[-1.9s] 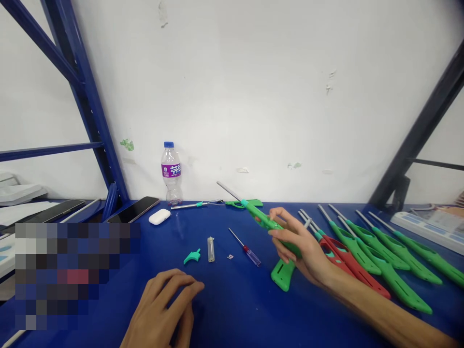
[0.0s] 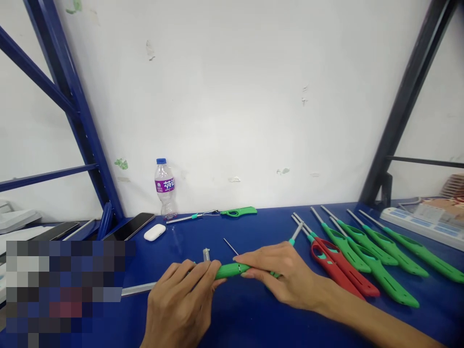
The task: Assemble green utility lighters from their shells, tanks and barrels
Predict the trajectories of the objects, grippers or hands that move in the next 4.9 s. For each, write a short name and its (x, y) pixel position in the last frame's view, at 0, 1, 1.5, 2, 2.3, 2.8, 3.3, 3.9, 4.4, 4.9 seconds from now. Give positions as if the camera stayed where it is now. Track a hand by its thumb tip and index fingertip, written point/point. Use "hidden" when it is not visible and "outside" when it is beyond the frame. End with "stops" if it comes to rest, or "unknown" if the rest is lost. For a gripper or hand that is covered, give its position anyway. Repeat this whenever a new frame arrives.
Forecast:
assembled green utility lighter: (216, 273) (215, 270) (218, 279) (243, 226) (244, 223) (244, 223) (242, 223) (216, 243) (74, 244) (65, 238)
left hand: (215, 272)/(222, 267) (216, 271)/(223, 261) (219, 283)/(227, 255) (175, 292)/(198, 287) (181, 287)/(201, 291) (188, 291)/(203, 300) (189, 291)/(204, 302) (189, 293)/(202, 313) (183, 299)/(197, 316) (184, 297)/(194, 317)
right hand: (245, 279)/(231, 265) (242, 281)/(231, 268) (258, 324)/(221, 259) (253, 250)/(249, 216) (253, 247)/(248, 213) (254, 250)/(251, 215) (255, 251)/(251, 220) (230, 260)/(213, 233) (75, 258)/(68, 239) (57, 243)/(63, 239)

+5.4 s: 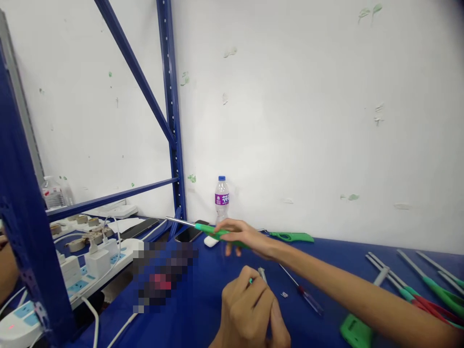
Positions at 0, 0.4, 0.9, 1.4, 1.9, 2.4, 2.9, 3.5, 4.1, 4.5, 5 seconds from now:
assembled green utility lighter: (211, 231) (344, 252) (328, 252) stops
metal barrel with teal collar and wires: (245, 231) (245, 231) (245, 231) (247, 231) (280, 256) (282, 269) (294, 298) (289, 291) (249, 260) (247, 263) (245, 264)
green shell half with inner ribs: (291, 238) (291, 238) (291, 238) (291, 238) (291, 238) (291, 238) (291, 238) (293, 237) (308, 311) (306, 340) (309, 340)
green shell cover half: (292, 236) (292, 236) (292, 236) (292, 236) (292, 236) (292, 236) (292, 236) (293, 235) (309, 305) (307, 331) (307, 331)
left hand: (266, 297)/(277, 323) (267, 292)/(274, 326) (275, 295)/(280, 323) (273, 293)/(277, 323) (275, 275)/(278, 247) (277, 275)/(286, 262) (286, 297)/(301, 294) (279, 292)/(295, 288) (253, 267)/(259, 254) (250, 271)/(255, 258) (243, 270)/(255, 256)
right hand: (218, 239)/(214, 235) (353, 260)/(343, 257) (289, 237)/(285, 229) (253, 235)/(251, 228) (302, 247)/(281, 250) (298, 251)/(283, 244) (298, 241)/(293, 233) (290, 241)/(287, 233) (316, 319)/(304, 303) outside/(305, 335) outside

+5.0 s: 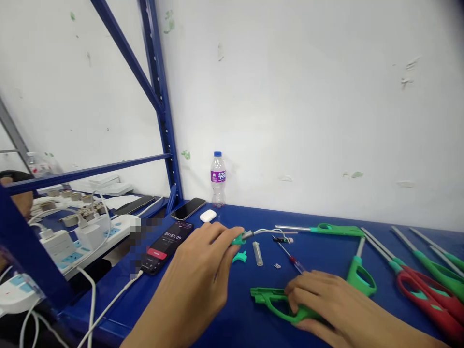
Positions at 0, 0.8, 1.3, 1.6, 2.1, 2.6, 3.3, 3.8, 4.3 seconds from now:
metal barrel with teal collar and wires: (238, 239) (236, 232) (234, 293) (240, 301) (238, 301) (237, 303) (235, 307) (234, 305) (238, 299)
green shell half with inner ribs: (296, 303) (296, 303) (286, 314) (290, 322) (294, 323) (293, 323) (293, 320) (295, 318) (291, 319)
green shell cover half: (296, 298) (311, 256) (316, 252) stops
left hand: (235, 244)/(249, 231) (224, 242)/(245, 223) (239, 294)/(247, 281) (245, 304)/(253, 289) (237, 304)/(256, 299) (238, 307)/(254, 301) (237, 313)/(250, 301) (238, 310)/(255, 297) (243, 286)/(249, 266)
right hand: (294, 321)/(294, 318) (311, 260)/(309, 256) (293, 327)/(278, 309) (299, 335)/(284, 316) (301, 334)/(285, 316) (302, 333)/(285, 315) (299, 332)/(285, 312) (300, 326)/(299, 317) (299, 326)/(303, 323)

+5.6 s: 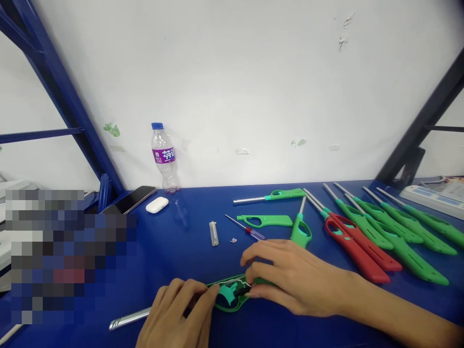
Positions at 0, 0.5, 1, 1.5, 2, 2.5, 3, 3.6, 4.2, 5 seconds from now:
metal barrel with teal collar and wires: hidden hidden (182, 304) (186, 298) (193, 290) stops
right hand: (250, 295)/(250, 287) (251, 288)/(250, 280) (249, 293)/(248, 283) (248, 293)/(249, 285) (248, 295)/(248, 286) (250, 297)/(252, 290) (245, 292)/(249, 294) (249, 297)/(248, 296) (245, 304)/(252, 297) (243, 296)/(253, 298)

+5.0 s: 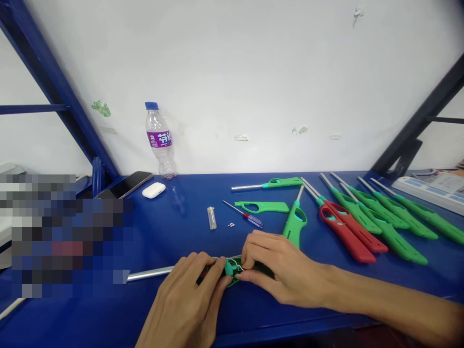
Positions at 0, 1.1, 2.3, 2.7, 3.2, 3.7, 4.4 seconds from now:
metal barrel with teal collar and wires: (194, 268) (194, 269) (184, 270) (184, 271) (183, 273) (183, 273) (185, 276)
left hand: (220, 275)/(228, 263) (222, 278)/(230, 264) (194, 274)/(201, 261) (197, 270)/(203, 271) (199, 266)/(205, 275) (195, 272)/(206, 266) (196, 270)/(208, 266)
right hand: (239, 275)/(249, 277) (243, 281)/(246, 279) (245, 294)/(235, 258) (246, 284)/(236, 261) stops

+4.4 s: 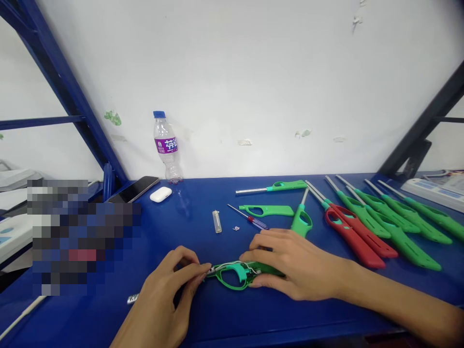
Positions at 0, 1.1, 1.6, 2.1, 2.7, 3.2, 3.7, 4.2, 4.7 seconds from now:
clear fuel tank: (217, 221) (217, 221) (217, 221) (217, 221) (217, 221) (215, 208) (262, 195) (261, 200) (260, 205)
small metal valve lever: (236, 228) (236, 228) (236, 228) (236, 228) (236, 228) (236, 228) (238, 223) (239, 217) (241, 212)
left hand: (203, 272)/(214, 269) (208, 283)/(219, 259) (217, 282)/(230, 273) (218, 281)/(229, 271) (215, 280)/(228, 267) (211, 266)/(223, 255) (239, 227)/(236, 226) (242, 222)/(239, 223) (236, 213)/(242, 215)
right hand: (252, 287)/(241, 265) (252, 271)/(242, 269) (253, 268)/(241, 267) (255, 267)/(241, 270) (238, 217)/(241, 219) (219, 214)/(222, 212) (262, 201)/(265, 201) (262, 207)/(263, 205) (260, 212)/(260, 209)

